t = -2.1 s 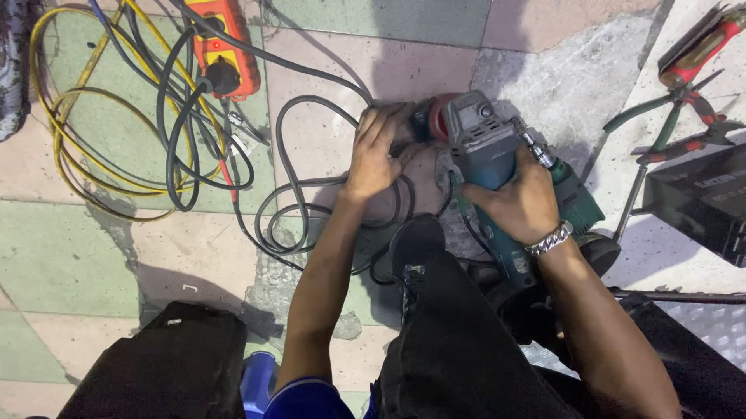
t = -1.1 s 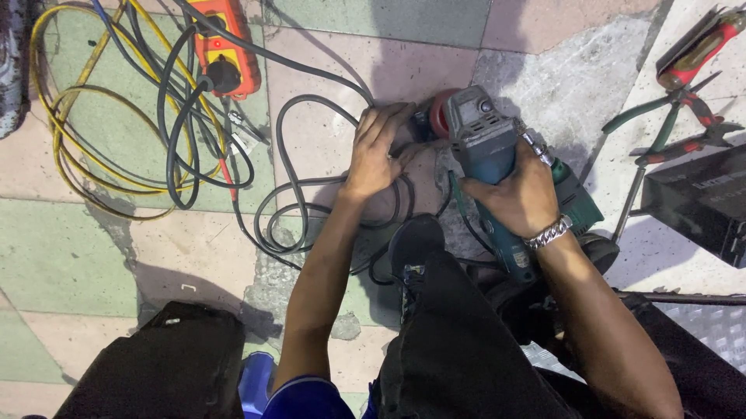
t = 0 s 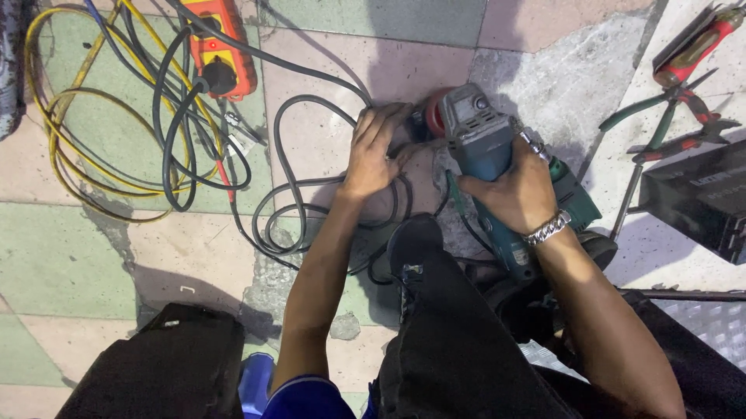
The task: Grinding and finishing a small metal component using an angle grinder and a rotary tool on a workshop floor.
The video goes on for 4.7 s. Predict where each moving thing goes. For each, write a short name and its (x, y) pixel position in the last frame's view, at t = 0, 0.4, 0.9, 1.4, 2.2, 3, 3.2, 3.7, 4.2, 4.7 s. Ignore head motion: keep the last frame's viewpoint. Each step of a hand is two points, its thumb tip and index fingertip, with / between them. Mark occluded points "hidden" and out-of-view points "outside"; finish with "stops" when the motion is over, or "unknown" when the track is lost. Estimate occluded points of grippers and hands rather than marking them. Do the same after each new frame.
teal and grey angle grinder: (487, 161) (489, 156) (492, 154) (504, 153) (497, 184) (486, 174) (483, 170) (482, 167) stops
small dark metal component: (413, 123) (414, 123) (415, 122) (416, 124) (417, 128) (412, 110) stops
left hand: (417, 143)/(410, 110) (417, 144)/(409, 112) (412, 145)/(406, 117) (417, 139)/(413, 112) (418, 132)/(417, 129) (411, 135)/(406, 91) stops
right hand: (458, 183)/(498, 151) (461, 178)/(498, 147) (464, 178)/(500, 145) (471, 175)/(505, 145) (465, 200)/(505, 166) (456, 189)/(489, 161) (456, 186)/(489, 160) (452, 185)/(485, 157) stops

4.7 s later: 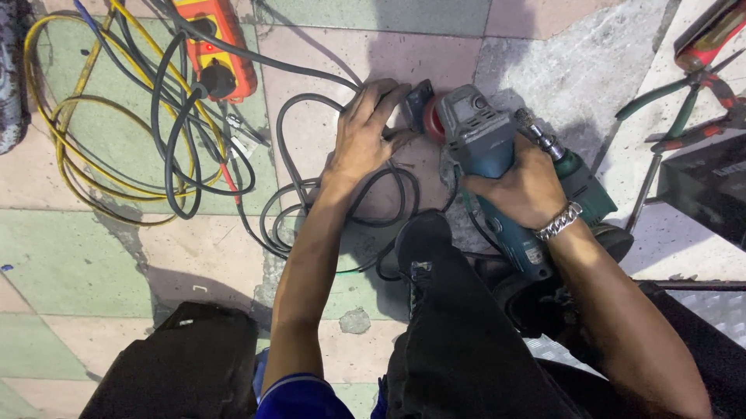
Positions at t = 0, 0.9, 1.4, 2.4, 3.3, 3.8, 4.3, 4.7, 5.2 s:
teal and grey angle grinder: (491, 159) (495, 159) (495, 156) (490, 135) (488, 130) (487, 135) (488, 133) (484, 129) (486, 127)
right hand: (463, 180)/(494, 151) (464, 182)/(500, 152) (463, 179)/(498, 148) (460, 158)/(505, 119) (459, 150)/(503, 113) (461, 156)/(505, 116) (462, 156)/(505, 116) (458, 152)/(502, 113) (460, 145)/(503, 110)

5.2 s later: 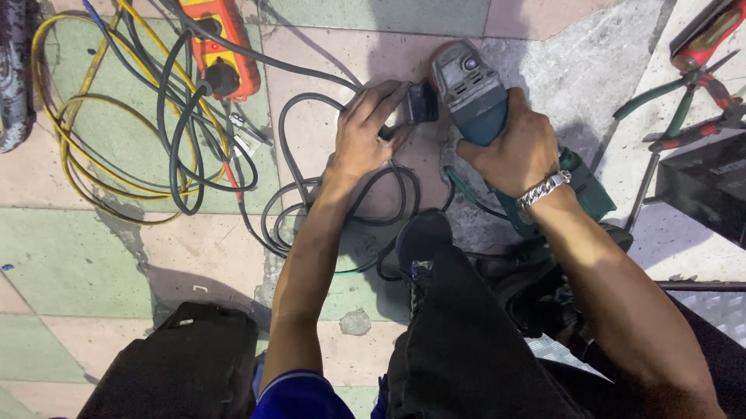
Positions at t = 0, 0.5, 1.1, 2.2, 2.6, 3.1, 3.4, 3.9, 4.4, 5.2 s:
teal and grey angle grinder: (485, 123) (481, 124) (485, 133) (473, 135) (483, 134) (484, 130) (480, 129) (481, 129) (480, 123) (485, 128)
right hand: (460, 142)/(502, 107) (454, 145)/(501, 107) (457, 152)/(502, 116) (447, 153)/(488, 115) (457, 152)/(500, 116) (454, 150)/(502, 111) (452, 149)/(502, 108) (451, 150)/(497, 110) (452, 142)/(496, 107) (454, 147)/(500, 115)

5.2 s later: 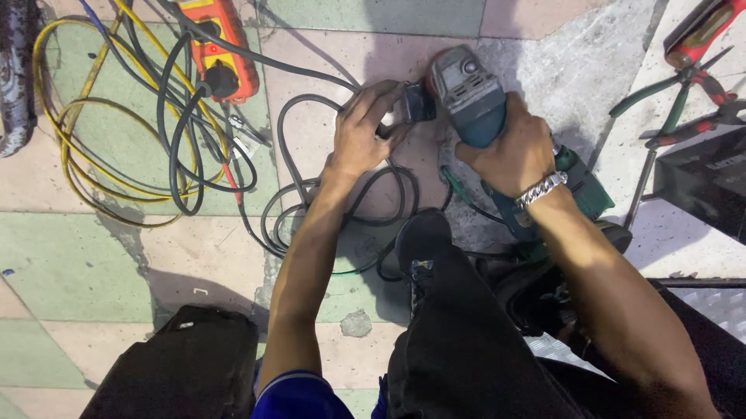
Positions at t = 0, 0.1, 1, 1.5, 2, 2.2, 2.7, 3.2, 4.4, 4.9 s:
teal and grey angle grinder: (483, 126) (483, 132) (483, 169) (485, 164) (487, 166) (487, 163) (484, 152) stops
right hand: (452, 145)/(497, 113) (452, 147)/(498, 117) (454, 185)/(495, 148) (460, 180)/(500, 141) (458, 184)/(502, 144) (459, 181)/(504, 143) (464, 169)/(502, 130) (459, 167)/(498, 129) stops

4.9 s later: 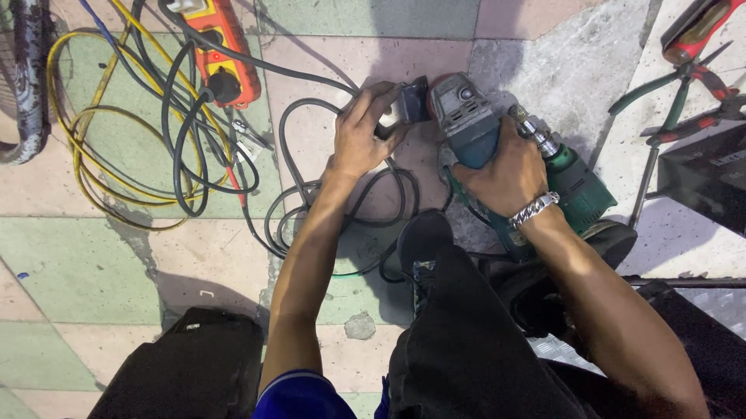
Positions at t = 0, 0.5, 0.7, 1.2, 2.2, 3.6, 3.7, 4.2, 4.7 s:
teal and grey angle grinder: (478, 148) (477, 148) (477, 149) (506, 156) (482, 150) (481, 140) stops
right hand: (455, 167)/(498, 130) (457, 164)/(499, 128) (455, 167)/(500, 128) (477, 175)/(518, 142) (458, 170)/(497, 135) (456, 159)/(497, 124) stops

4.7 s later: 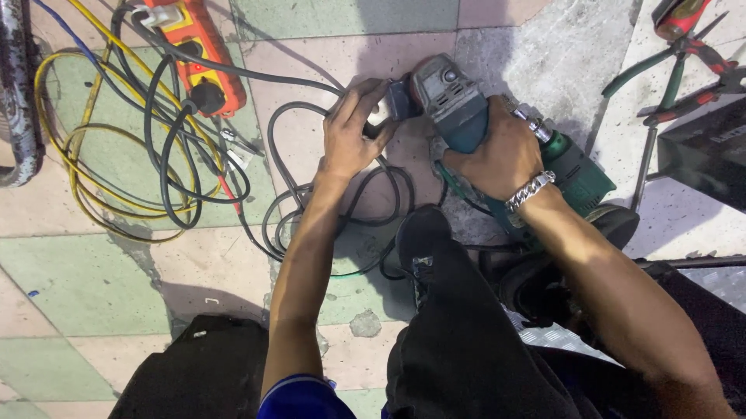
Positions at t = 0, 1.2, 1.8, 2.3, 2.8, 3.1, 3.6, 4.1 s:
teal and grey angle grinder: (469, 132) (451, 139) (477, 141) (470, 137) (467, 130) (468, 133) (465, 135) (483, 127)
left hand: (400, 113)/(388, 87) (397, 115)/(386, 84) (385, 104)/(380, 105) (394, 112)/(393, 102) (393, 112)/(393, 103) (390, 112)/(390, 103) (391, 112)/(390, 103) (381, 110)/(384, 111)
right hand: (446, 155)/(483, 113) (427, 162)/(464, 124) (452, 161)/(487, 121) (444, 159)/(481, 123) (444, 151)/(480, 112) (441, 154)/(481, 111) (441, 157)/(483, 113) (445, 152)/(492, 111)

